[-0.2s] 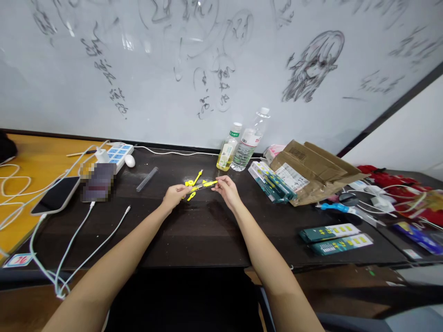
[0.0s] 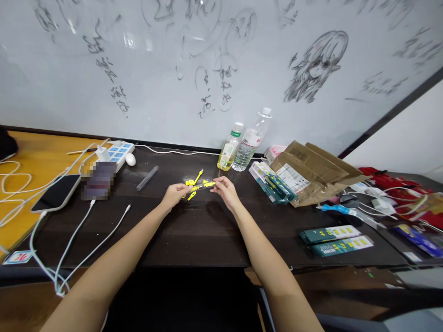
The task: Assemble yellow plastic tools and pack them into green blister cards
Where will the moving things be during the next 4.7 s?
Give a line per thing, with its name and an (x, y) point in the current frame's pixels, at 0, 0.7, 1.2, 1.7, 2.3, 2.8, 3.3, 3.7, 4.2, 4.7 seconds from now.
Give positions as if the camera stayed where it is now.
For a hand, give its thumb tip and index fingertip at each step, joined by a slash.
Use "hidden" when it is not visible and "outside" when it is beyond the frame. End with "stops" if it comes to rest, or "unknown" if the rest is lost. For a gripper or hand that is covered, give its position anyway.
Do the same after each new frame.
long yellow plastic tool body: (199, 186) (194, 187) (192, 185) (189, 183) (187, 182) (188, 182) (164, 170) (171, 171) (180, 173) (183, 176)
short yellow plastic sleeve: hidden hidden hidden hidden hidden hidden (192, 187) (192, 187) (195, 185) (212, 178)
small round yellow plastic cap: hidden hidden hidden hidden hidden (192, 188) (203, 190) stops
left hand: (192, 187)/(191, 192) (184, 180)/(185, 190) (179, 178)/(177, 188) (180, 178)/(176, 187) (179, 177)/(175, 186) (179, 178)/(175, 186) (163, 175)/(166, 180) (168, 172)/(170, 181) (172, 174)/(172, 181) (174, 177)/(174, 185)
right hand: (215, 182)/(215, 182) (210, 186)/(213, 186) (216, 184)/(217, 179) (190, 203)/(187, 195) (191, 190)/(187, 188) (192, 190)/(192, 189) (203, 192)/(204, 190) (197, 189)/(200, 184) (196, 188)/(197, 186) (212, 180)/(215, 177)

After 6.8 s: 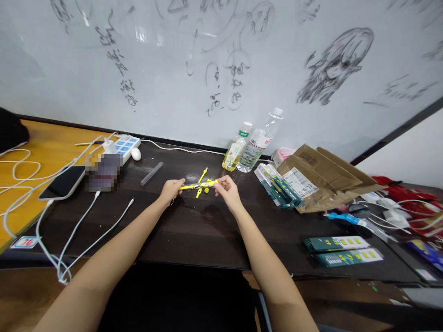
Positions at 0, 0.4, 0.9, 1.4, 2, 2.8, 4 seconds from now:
short yellow plastic sleeve: (211, 184) (211, 183) (210, 184) (209, 186) (212, 183) (211, 185) (208, 175)
left hand: (185, 180)/(183, 188) (185, 180)/(183, 188) (185, 180)/(182, 189) (189, 181)/(186, 191) (192, 180)/(192, 188) (194, 182)/(191, 185) (184, 181)/(183, 179)
right hand: (214, 183)/(218, 183) (215, 183)/(217, 182) (214, 184)/(213, 181) (215, 183)/(216, 185) (218, 181)/(219, 182) (216, 182)/(217, 183) (208, 193)/(204, 190)

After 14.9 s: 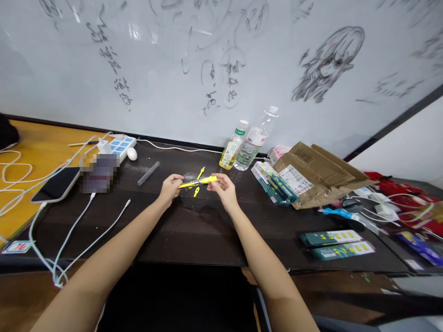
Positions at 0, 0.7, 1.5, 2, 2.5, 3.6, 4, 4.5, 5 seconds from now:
long yellow plastic tool body: (197, 183) (197, 182) (196, 182) (197, 183) (198, 183) (199, 194) (198, 196) (198, 197) (185, 201)
short yellow plastic sleeve: (211, 179) (211, 179) (211, 177) (211, 178) (212, 177) (213, 182) (212, 183) (212, 183) (196, 181)
left hand: (182, 183)/(182, 179) (183, 183)/(183, 180) (183, 184)/(183, 180) (182, 184)/(182, 180) (186, 183)/(185, 181) (200, 191)/(199, 199) (203, 193)/(199, 199) (203, 193)/(200, 200) (196, 183)/(199, 175)

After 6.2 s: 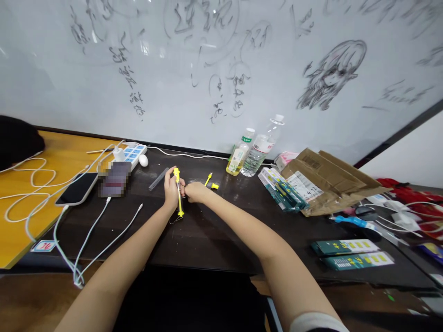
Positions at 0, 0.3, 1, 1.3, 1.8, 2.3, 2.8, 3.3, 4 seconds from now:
long yellow plastic tool body: (179, 194) (183, 194) (192, 207) (193, 208) stops
short yellow plastic sleeve: (176, 173) (183, 175) (203, 188) (204, 189) (205, 191) stops
left hand: (177, 175)/(176, 167) (182, 178)/(183, 168) (202, 190)/(206, 182) (204, 191)/(207, 185) (205, 192)/(208, 187) (203, 194)/(207, 190) (204, 195)/(207, 192) (204, 191)/(204, 190) (205, 190)/(207, 193)
right hand: (190, 198)/(188, 197) (196, 188)/(197, 185) unknown

